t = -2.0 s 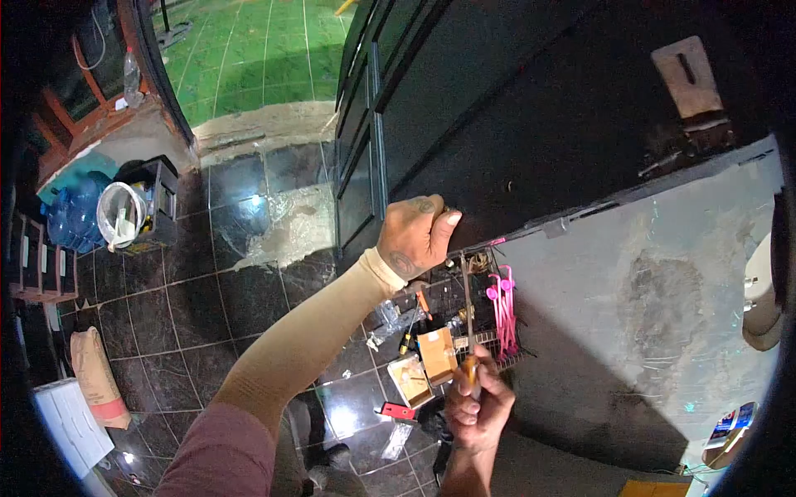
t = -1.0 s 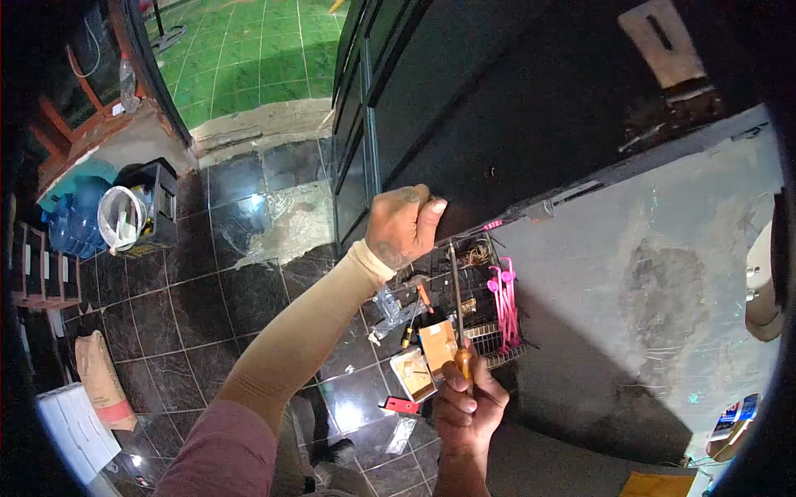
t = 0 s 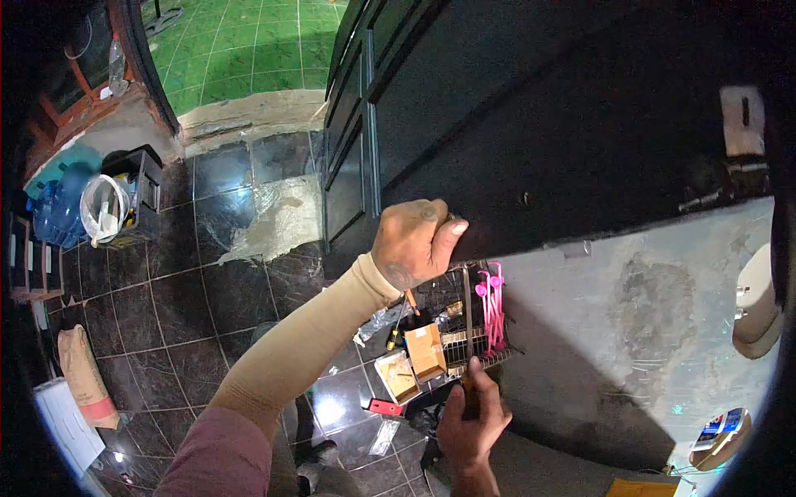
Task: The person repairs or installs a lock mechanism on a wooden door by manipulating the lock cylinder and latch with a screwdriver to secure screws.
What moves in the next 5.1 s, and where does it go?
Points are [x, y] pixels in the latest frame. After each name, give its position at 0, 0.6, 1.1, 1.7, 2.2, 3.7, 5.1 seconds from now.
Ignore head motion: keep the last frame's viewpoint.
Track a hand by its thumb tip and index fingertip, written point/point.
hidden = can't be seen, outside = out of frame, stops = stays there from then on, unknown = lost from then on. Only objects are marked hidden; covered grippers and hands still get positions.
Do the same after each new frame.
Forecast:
orange-handled screwdriver: [470, 354] [471, 360] [491, 354] [485, 354] [486, 355] [456, 364] [476, 347]
black wooden door: [473, 124] [474, 120] [500, 117] [484, 120] [488, 120] [461, 91] [464, 120]
left hand: [465, 226]/[440, 228] [466, 222]/[441, 227] [480, 222]/[458, 229] [477, 223]/[452, 230] [466, 221]/[444, 227] [422, 244]/[401, 245] [465, 206]/[443, 222]
right hand: [462, 393]/[476, 362] [488, 390]/[474, 358] [490, 387]/[501, 355] [494, 386]/[490, 361] [487, 390]/[496, 359] [460, 404]/[469, 368] [471, 387]/[483, 356]

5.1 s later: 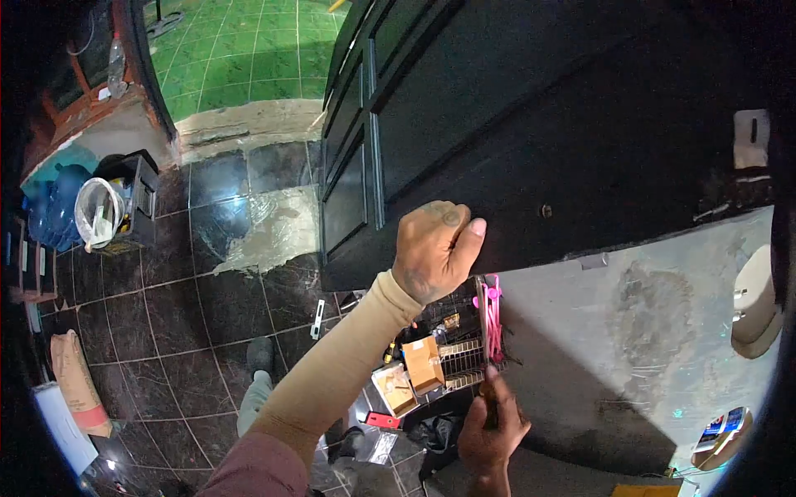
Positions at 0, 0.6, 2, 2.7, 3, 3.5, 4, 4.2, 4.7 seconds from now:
orange-handled screwdriver: [486, 360] [485, 375] [500, 358] [503, 362] [510, 351] [497, 368] [507, 354] [518, 351] [487, 369]
black wooden door: [479, 130] [470, 143] [486, 130] [490, 140] [496, 140] [482, 149] [497, 143] [500, 146] [471, 146]
left hand: [479, 219]/[455, 235] [478, 223]/[453, 239] [498, 236]/[471, 234] [493, 246]/[482, 229] [498, 245]/[482, 234] [484, 242]/[469, 233] [501, 244]/[484, 232] [503, 246]/[489, 232] [471, 246]/[451, 236]
right hand: [481, 400]/[493, 369] [466, 413]/[480, 393] [495, 392]/[509, 361] [521, 387]/[505, 352] [509, 380]/[518, 352] [514, 387]/[493, 365] [511, 389]/[512, 357] [521, 378]/[525, 353] [486, 397]/[487, 370]

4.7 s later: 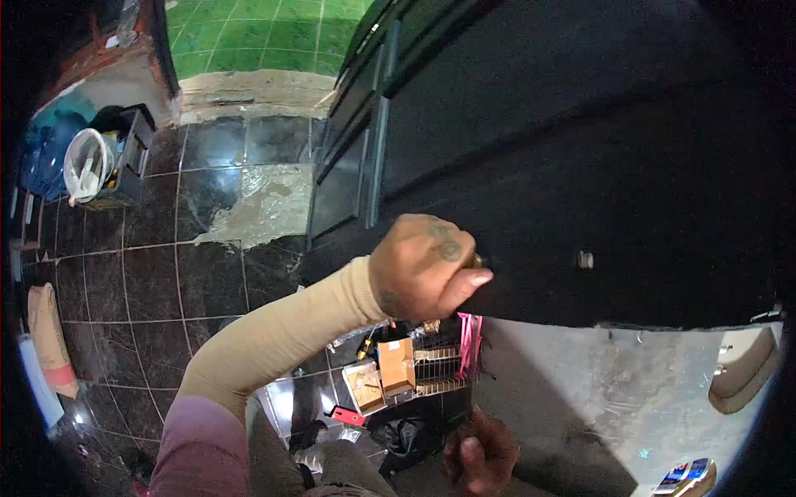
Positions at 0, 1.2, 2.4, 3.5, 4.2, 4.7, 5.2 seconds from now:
orange-handled screwdriver: [471, 408] [480, 398] [486, 408] [486, 415] [495, 397] [502, 432] [513, 352]
black wooden door: [498, 155] [515, 126] [515, 126] [515, 126] [515, 126] [515, 126] [561, 114]
left hand: [483, 278]/[460, 263] [486, 322]/[498, 324] [480, 310]/[499, 322] [492, 308]/[510, 328] [507, 301]/[521, 318] [512, 293]/[513, 262] [527, 275]/[533, 264]
right hand: [466, 437]/[470, 407] [466, 447]/[477, 409] [485, 442]/[484, 410] [473, 435]/[482, 409] [503, 427]/[497, 399] [502, 441]/[499, 419] [501, 367]/[498, 358]

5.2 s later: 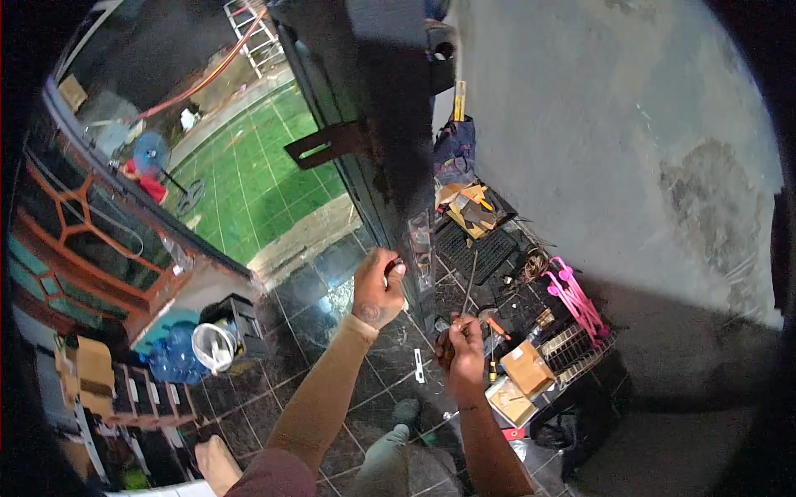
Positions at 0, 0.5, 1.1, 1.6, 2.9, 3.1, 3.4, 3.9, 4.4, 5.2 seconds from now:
orange-handled screwdriver: [464, 311] [462, 344] [498, 331] [486, 342] [483, 277] [471, 300] [509, 311] [495, 322] [480, 334] [434, 358]
black wooden door: [367, 162] [376, 187] [393, 185] [392, 221] [388, 239] [384, 247] [375, 250] [362, 246] [349, 255] [329, 258]
left hand: [398, 265]/[394, 258] [399, 263]/[403, 255] [413, 257]/[411, 253] [416, 258]/[415, 257] [416, 256]/[410, 257] [416, 263]/[404, 258] [455, 240]/[396, 209] [434, 241]/[384, 218] [420, 251]/[364, 232] [401, 263]/[342, 238]
right hand: [455, 325]/[455, 320] [455, 356]/[456, 352] [479, 326]/[502, 319] [467, 327]/[486, 328] [454, 284]/[466, 270] [459, 311]/[474, 286] [512, 330]/[522, 313] [509, 339]/[509, 323] [498, 356]/[499, 335] [473, 388]/[482, 375]

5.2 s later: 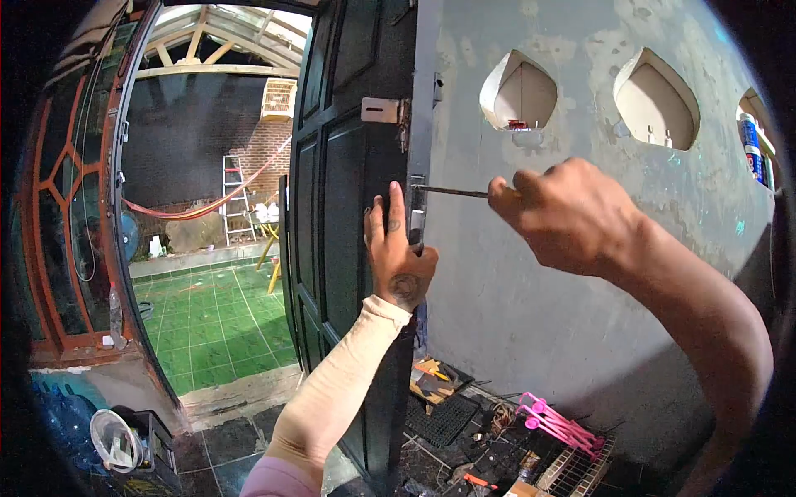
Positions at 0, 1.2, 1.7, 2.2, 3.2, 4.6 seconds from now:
orange-handled screwdriver: [485, 195] [485, 187] [495, 197] [498, 191] [511, 200] [507, 358]
left hand: [417, 248]/[387, 185] [411, 249]/[381, 186] [433, 241]/[392, 183] [436, 249]/[395, 183] [432, 245]/[388, 181] [439, 260]/[393, 195]
right hand: [526, 209]/[525, 201] [502, 186]/[518, 174] [523, 200]/[526, 186] [523, 191]/[535, 178] [536, 208]/[549, 196] [533, 364]/[535, 366]

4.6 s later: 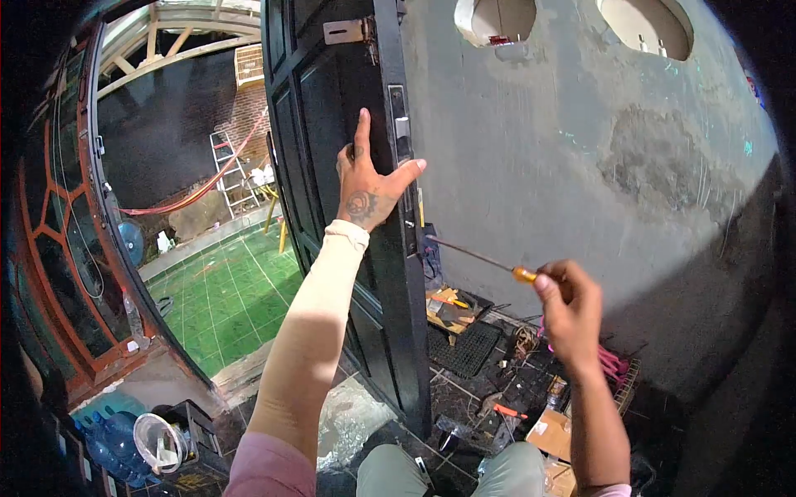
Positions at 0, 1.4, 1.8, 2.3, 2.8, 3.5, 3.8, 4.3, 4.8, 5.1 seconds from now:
orange-handled screwdriver: [510, 270] [480, 280] [481, 271] [477, 276] [478, 275] [486, 279] [486, 263] [488, 261] [484, 275] [484, 277]
black wooden door: [333, 168] [346, 179] [342, 179] [340, 186] [341, 181] [340, 180] [341, 179] [340, 179] [337, 181] [334, 186]
left hand: [420, 170]/[358, 112] [428, 174]/[372, 115] [427, 174]/[373, 116] [426, 174]/[371, 121] [427, 173]/[371, 120] [429, 173]/[372, 117] [428, 174]/[370, 119] [427, 172]/[368, 117] [425, 174]/[366, 119] [410, 173]/[364, 129]
right hand: [541, 274]/[544, 277] [503, 280]/[492, 310] [500, 294]/[510, 275] [495, 298]/[494, 273] [488, 294]/[506, 269] [497, 284]/[499, 287] [505, 255]/[513, 253] [501, 256]/[509, 263] [504, 282]/[510, 270] [492, 292]/[511, 289]

